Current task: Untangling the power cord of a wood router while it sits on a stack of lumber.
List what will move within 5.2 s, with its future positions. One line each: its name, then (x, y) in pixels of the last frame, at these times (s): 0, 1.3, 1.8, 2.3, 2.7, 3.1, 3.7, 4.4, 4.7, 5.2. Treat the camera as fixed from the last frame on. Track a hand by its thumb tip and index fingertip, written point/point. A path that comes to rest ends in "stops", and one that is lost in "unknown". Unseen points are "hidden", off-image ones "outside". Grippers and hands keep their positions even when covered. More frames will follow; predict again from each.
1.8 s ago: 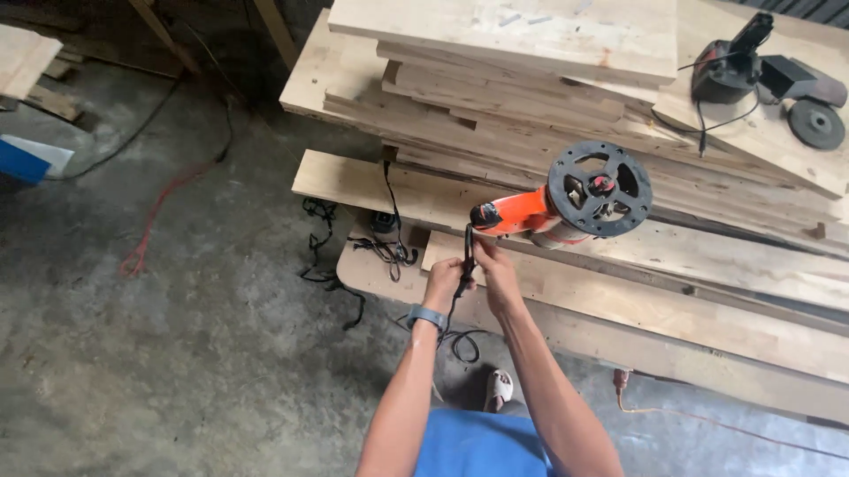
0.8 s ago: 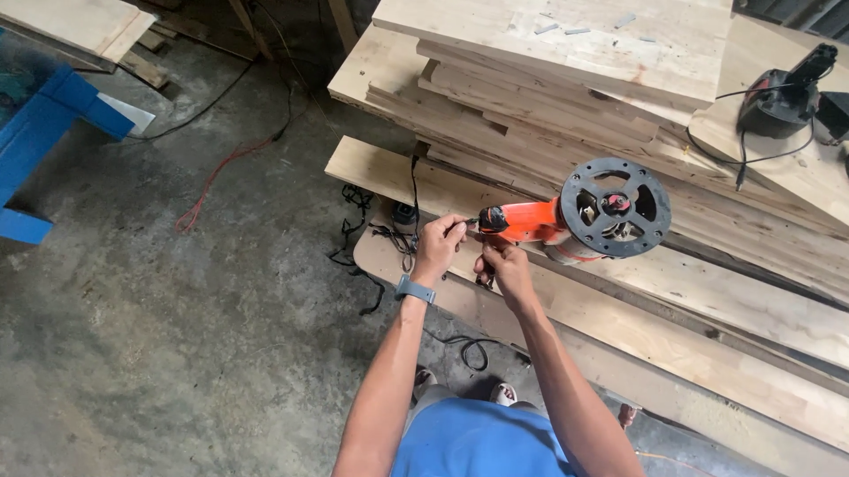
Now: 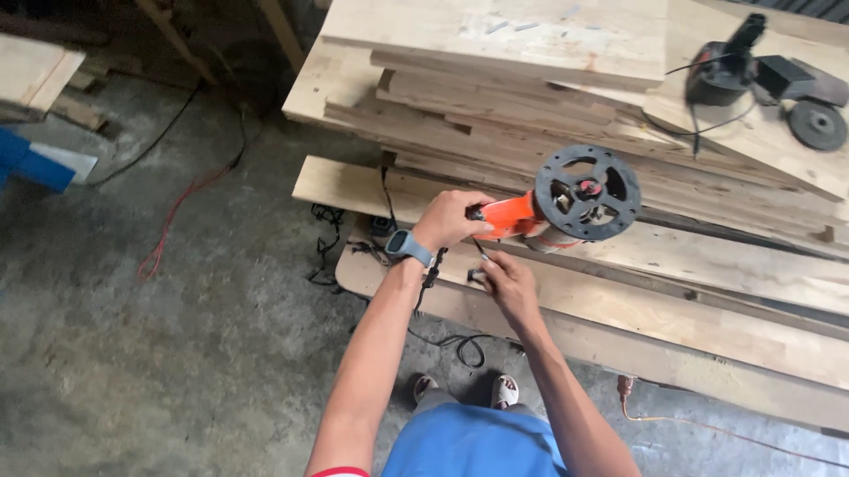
black power cord: (431, 276) (436, 280) (436, 280) (436, 280) (436, 280) (436, 280) (436, 280) (436, 280) (436, 280) (490, 268)
black rubber strap: (478, 249) (470, 217) (468, 210) (437, 238) (513, 299) (486, 275) (482, 232) (475, 220) (481, 218) (473, 207)
left hand: (495, 226)/(498, 201) (457, 180)/(463, 183) (433, 186)/(442, 184) (372, 239)/(393, 240) (486, 403)/(497, 400) (503, 355)/(501, 341) (490, 237)/(502, 243) (498, 219)/(513, 220) (518, 229)/(524, 222) (479, 195)/(478, 187)
right hand: (487, 259)/(480, 265) (517, 233)/(503, 204) (506, 230)/(509, 201) (503, 226)/(505, 200) (511, 220)/(516, 210) (519, 216)/(524, 215) (509, 220)/(504, 205) (502, 202)/(488, 209) (497, 203)/(480, 205) (476, 193)/(473, 196)

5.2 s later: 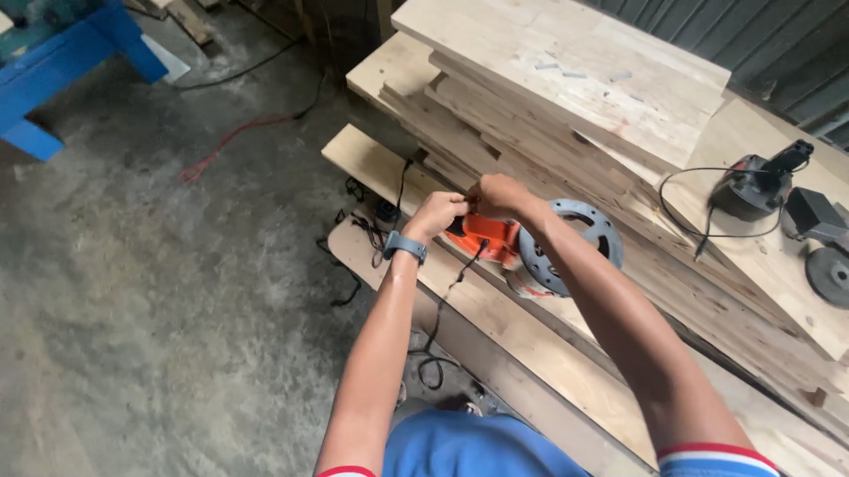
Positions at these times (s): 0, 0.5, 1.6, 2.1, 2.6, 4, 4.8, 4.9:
black power cord: (456, 281) (461, 280) (405, 276) stops
black rubber strap: (462, 219) (478, 219) (422, 228) (447, 255) (471, 259) (464, 211) (440, 279) (466, 307)
left hand: (470, 209)/(473, 202) (488, 223)/(489, 218) (435, 179)/(442, 190) (415, 258)/(425, 253) (456, 230)/(470, 211) (473, 198)/(466, 205) (418, 311)/(424, 316) (438, 333)/(445, 336)
right hand: (468, 206)/(466, 209) (502, 218)/(493, 211) (440, 279)/(427, 241) (461, 246)/(452, 254) (481, 268)/(482, 273) (473, 252)/(478, 228) (480, 237)/(484, 229) (486, 240)/(484, 227)

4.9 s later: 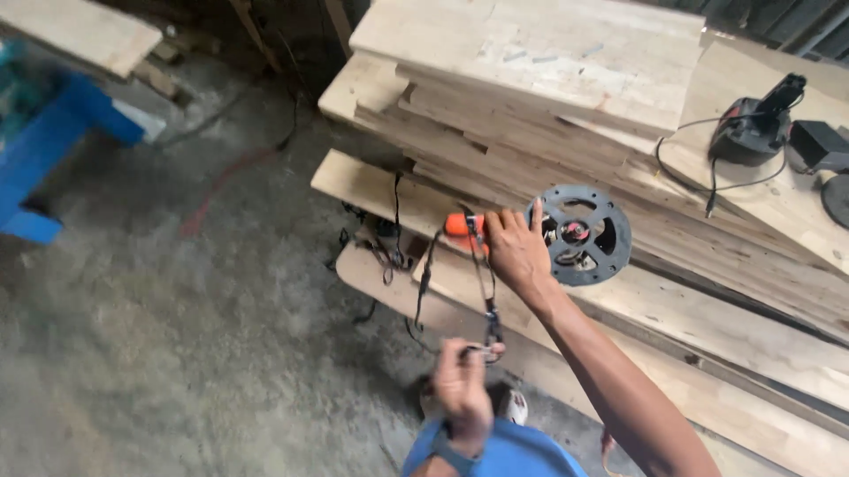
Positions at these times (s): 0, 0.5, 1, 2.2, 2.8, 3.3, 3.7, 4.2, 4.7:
black power cord: (424, 278) (424, 278) (424, 278) (424, 278) (424, 278) (424, 278) (403, 266) (413, 268) (415, 269)
black rubber strap: (490, 311) (473, 268) (500, 260) (488, 213) (472, 156) (473, 98) (328, 119) (459, 251) (488, 315)
left hand: (467, 343)/(475, 345) (483, 304)/(473, 290) (496, 267)/(497, 254) (507, 242)/(500, 231) (450, 225)/(446, 204) (459, 213)/(466, 208) (449, 217)/(444, 193) (419, 242)/(409, 217) (438, 218)/(447, 216)
right hand: (496, 236)/(490, 223) (484, 228)/(489, 206) (462, 233)/(473, 217) (483, 206)/(484, 209) (470, 128)/(468, 128) (485, 36)/(475, 39) (326, 84)/(302, 87) (470, 244)/(494, 262) (493, 351)/(502, 371)

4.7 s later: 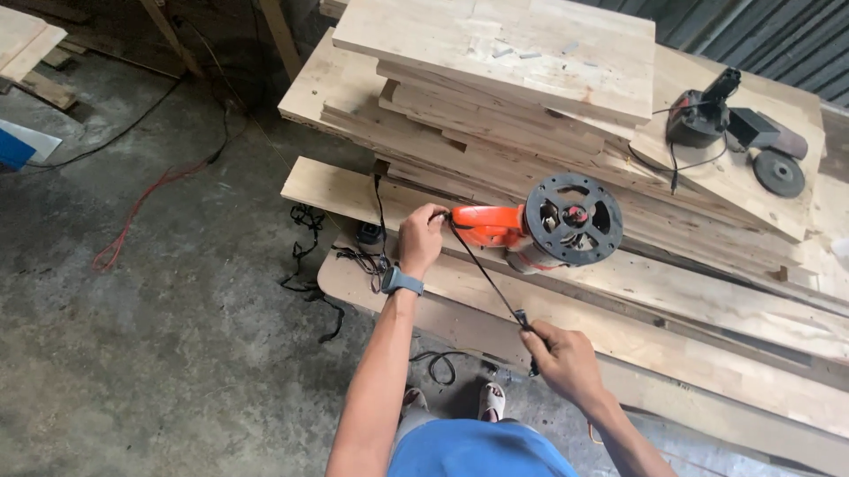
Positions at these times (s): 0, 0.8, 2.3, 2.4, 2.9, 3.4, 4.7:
black power cord: (422, 272) (413, 277) (429, 283) (429, 283) (429, 283) (429, 283) (421, 299)
black rubber strap: (511, 305) (421, 308) (494, 212) (504, 207) (491, 251) (482, 259) (443, 219)
left hand: (439, 217)/(448, 215) (436, 230)/(441, 222) (496, 207)/(492, 209) (507, 207)/(504, 208) (506, 208)/(506, 214) (486, 242)/(481, 234) (449, 269)/(452, 251)
right hand: (523, 339)/(532, 357) (410, 313)/(411, 320) (490, 251)/(473, 226) (493, 250)/(476, 218) (487, 246)/(484, 242) (488, 245)/(486, 248) (437, 173)/(440, 183)

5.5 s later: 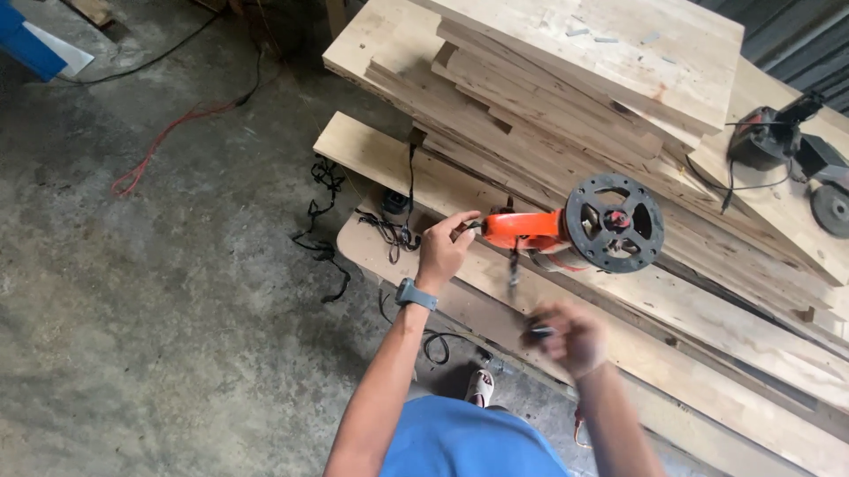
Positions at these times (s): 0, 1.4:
black rubber strap: (524, 311) (357, 325)
left hand: (473, 231)/(478, 214) (348, 336)/(353, 305)
right hand: (556, 305)/(555, 319) (500, 310)/(492, 291)

